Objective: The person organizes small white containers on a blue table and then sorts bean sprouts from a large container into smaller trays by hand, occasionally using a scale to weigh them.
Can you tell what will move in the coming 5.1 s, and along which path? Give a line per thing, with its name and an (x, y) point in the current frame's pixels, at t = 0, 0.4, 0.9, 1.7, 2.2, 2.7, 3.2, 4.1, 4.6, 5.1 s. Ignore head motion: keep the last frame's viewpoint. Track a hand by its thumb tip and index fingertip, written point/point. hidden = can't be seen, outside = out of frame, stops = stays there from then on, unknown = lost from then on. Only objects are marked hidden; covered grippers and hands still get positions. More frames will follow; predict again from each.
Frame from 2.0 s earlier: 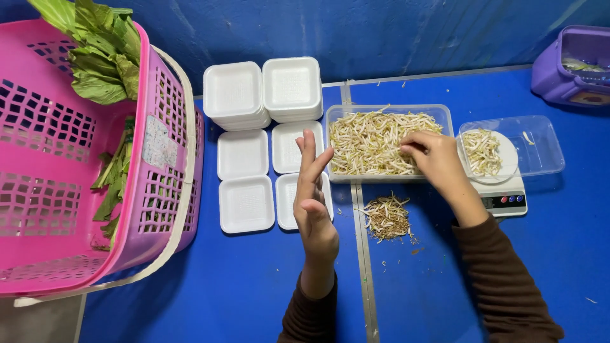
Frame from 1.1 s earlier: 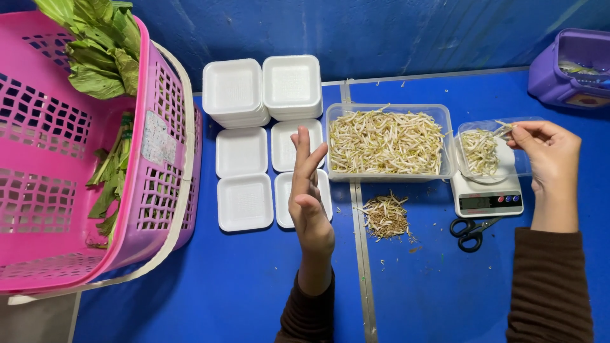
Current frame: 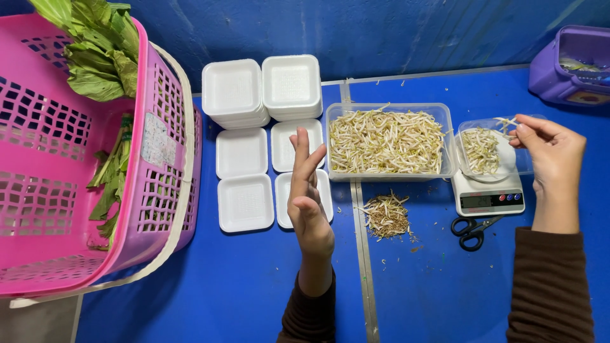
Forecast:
left hand: (300, 204)/(323, 148) (299, 201)/(324, 148) (296, 204)/(319, 149) (283, 208)/(312, 147) (294, 205)/(318, 150) (285, 205)/(312, 151) stops
right hand: (518, 125)/(519, 115) (523, 121)/(521, 120) (523, 129)/(525, 125) (444, 185)/(451, 191) (483, 188)/(482, 195) (485, 152)/(483, 134) (498, 139)/(498, 141) (520, 130)/(520, 133) (512, 131)/(512, 133) (511, 131)/(511, 135)

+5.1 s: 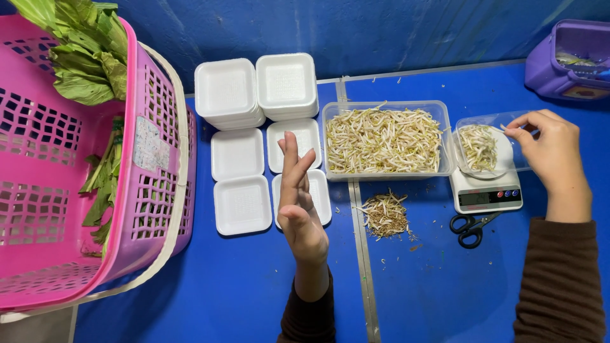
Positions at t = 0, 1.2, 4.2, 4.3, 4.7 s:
shallow clear plastic container: (503, 143) (503, 143) (505, 207) (503, 208) (499, 212)
left hand: (286, 211)/(311, 156) (275, 216)/(305, 156) (204, 165)/(204, 150) (202, 166)/(203, 151) (202, 169)/(193, 144)
right hand: (510, 128)/(510, 132) (429, 126)/(431, 126) (540, 227)/(538, 215) (541, 228)/(538, 214) (549, 221)/(535, 211)

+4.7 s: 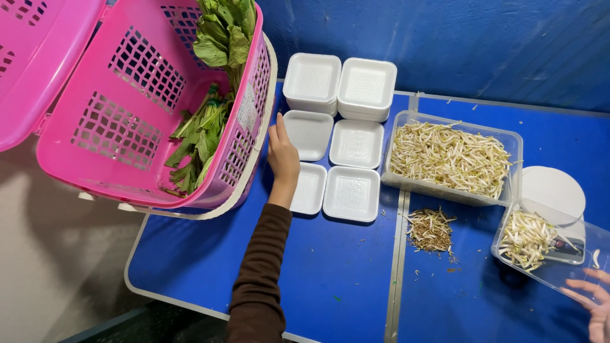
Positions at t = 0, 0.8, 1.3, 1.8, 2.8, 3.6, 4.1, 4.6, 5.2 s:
shallow clear plastic container: (558, 252) (488, 240) (469, 235) (470, 227) (386, 244) (425, 245) (530, 236) (603, 200) (590, 194)
white square foam tray: (307, 135) (369, 205) (401, 243) (407, 243) (402, 220) (407, 228) (408, 231) stops
left hand: (278, 140)/(278, 116) (359, 215)/(353, 190) (383, 250)/(374, 213) (392, 250)/(379, 214) (391, 233)/(368, 201) (386, 238)/(375, 204) (386, 240)/(375, 207) stops
right hand: outside/(598, 266) (560, 233)/(542, 212) (528, 225)/(520, 201) (502, 215)/(506, 193) (359, 285)/(359, 280) (400, 295)/(417, 294) (549, 283)/(570, 272) outside outside

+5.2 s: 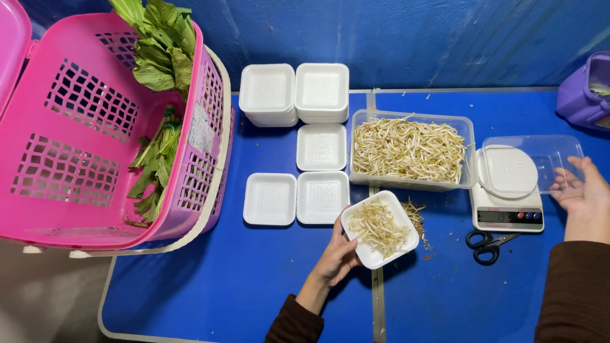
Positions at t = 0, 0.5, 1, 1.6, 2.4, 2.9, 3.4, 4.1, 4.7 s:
shallow clear plastic container: (533, 165) (533, 163) (515, 168) stops
white square foam tray: (379, 230) (379, 228) (378, 227) (373, 228) (376, 233) (375, 233) (375, 236) (362, 225) (368, 228)
left hand: (360, 240)/(349, 207) (359, 239)/(348, 206) (357, 236)/(348, 205) (351, 236)/(346, 205) (352, 239)/(348, 208) (351, 238)/(348, 206) (349, 238)/(347, 206) (336, 231)/(331, 199) (341, 232)/(337, 202)

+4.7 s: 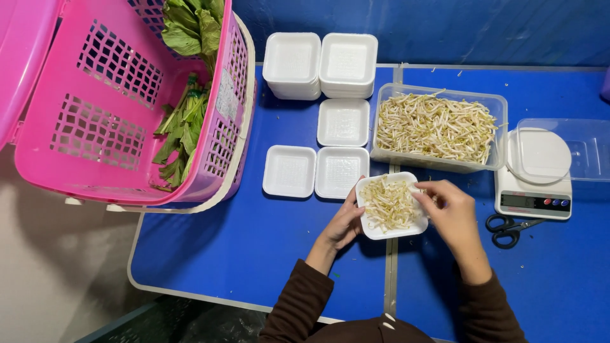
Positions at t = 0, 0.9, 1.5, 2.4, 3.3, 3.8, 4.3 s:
right hand: (415, 195)/(415, 187) (435, 195)/(435, 197) (435, 190)/(432, 186) (381, 211)/(377, 189) (374, 235)/(374, 203) (407, 216)/(408, 193) (400, 218)/(398, 208)

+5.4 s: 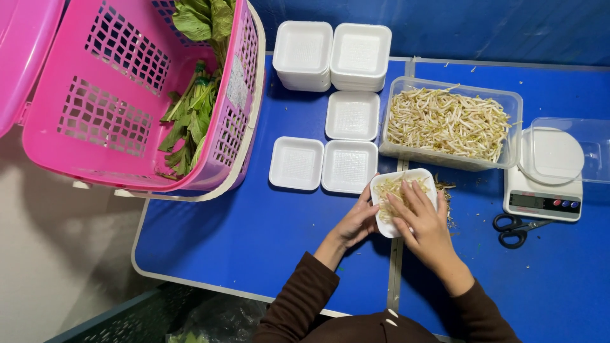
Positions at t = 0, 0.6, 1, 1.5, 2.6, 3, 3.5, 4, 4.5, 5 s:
white square foam tray: (405, 203) (413, 209) (414, 209) (408, 200) (403, 197) (406, 199) (403, 201) (404, 202) (317, 147) (300, 111)
left hand: (380, 205)/(378, 175) (386, 215)/(383, 184) (387, 214)/(385, 183) (380, 209)/(378, 177) (374, 206)/(373, 175) (378, 209)/(376, 177) (374, 205)/(376, 178) (375, 205)/(376, 176) (290, 150)/(290, 136) (271, 107)/(277, 96)
right hand: (395, 217)/(389, 194) (387, 196)/(385, 169) (383, 199)/(382, 171) (455, 214)/(457, 202) (451, 238)/(458, 236) (460, 214)/(461, 219) (387, 239)/(387, 204) (388, 241)/(385, 211) (479, 213)/(476, 199) (473, 220)/(468, 208)

